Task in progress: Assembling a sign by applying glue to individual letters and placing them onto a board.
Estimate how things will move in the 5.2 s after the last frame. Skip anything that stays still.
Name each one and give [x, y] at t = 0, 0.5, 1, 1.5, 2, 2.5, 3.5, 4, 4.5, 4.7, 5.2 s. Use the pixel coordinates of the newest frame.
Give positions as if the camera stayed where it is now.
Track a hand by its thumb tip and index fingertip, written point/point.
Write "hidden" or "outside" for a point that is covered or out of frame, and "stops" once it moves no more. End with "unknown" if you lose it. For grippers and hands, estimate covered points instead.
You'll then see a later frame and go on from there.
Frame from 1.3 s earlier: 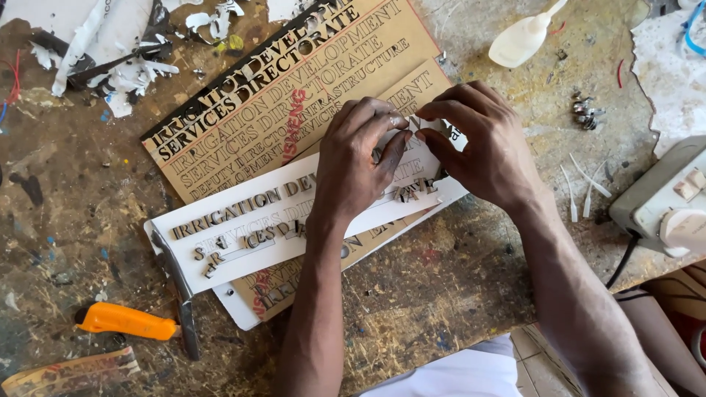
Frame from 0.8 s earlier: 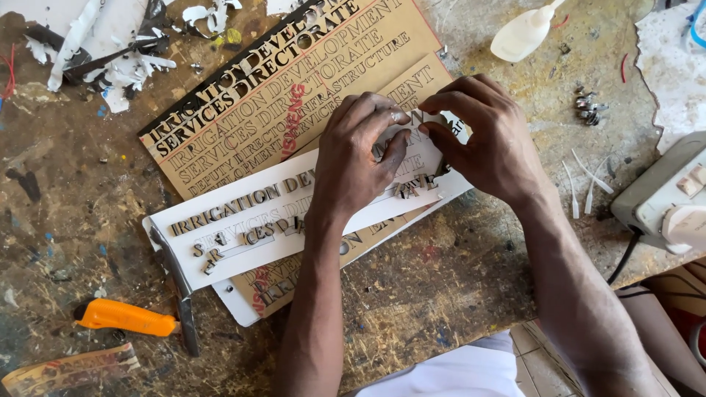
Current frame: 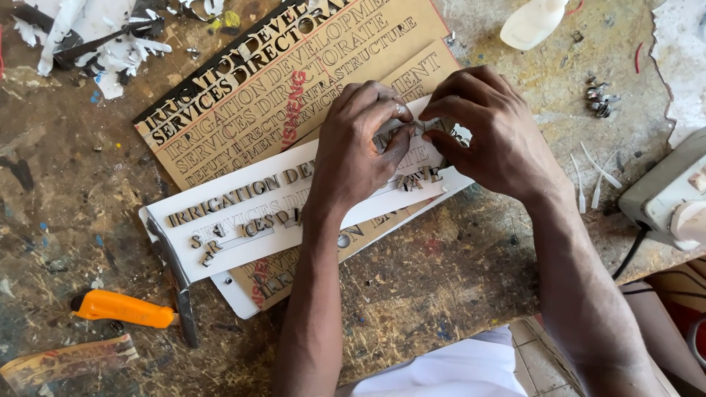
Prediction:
left hand: [412, 128]/[403, 122] [413, 132]/[402, 122] [406, 128]/[404, 122] [394, 130]/[394, 120] [406, 168]/[415, 139] [409, 176]/[412, 142] [407, 163]/[417, 135] stops

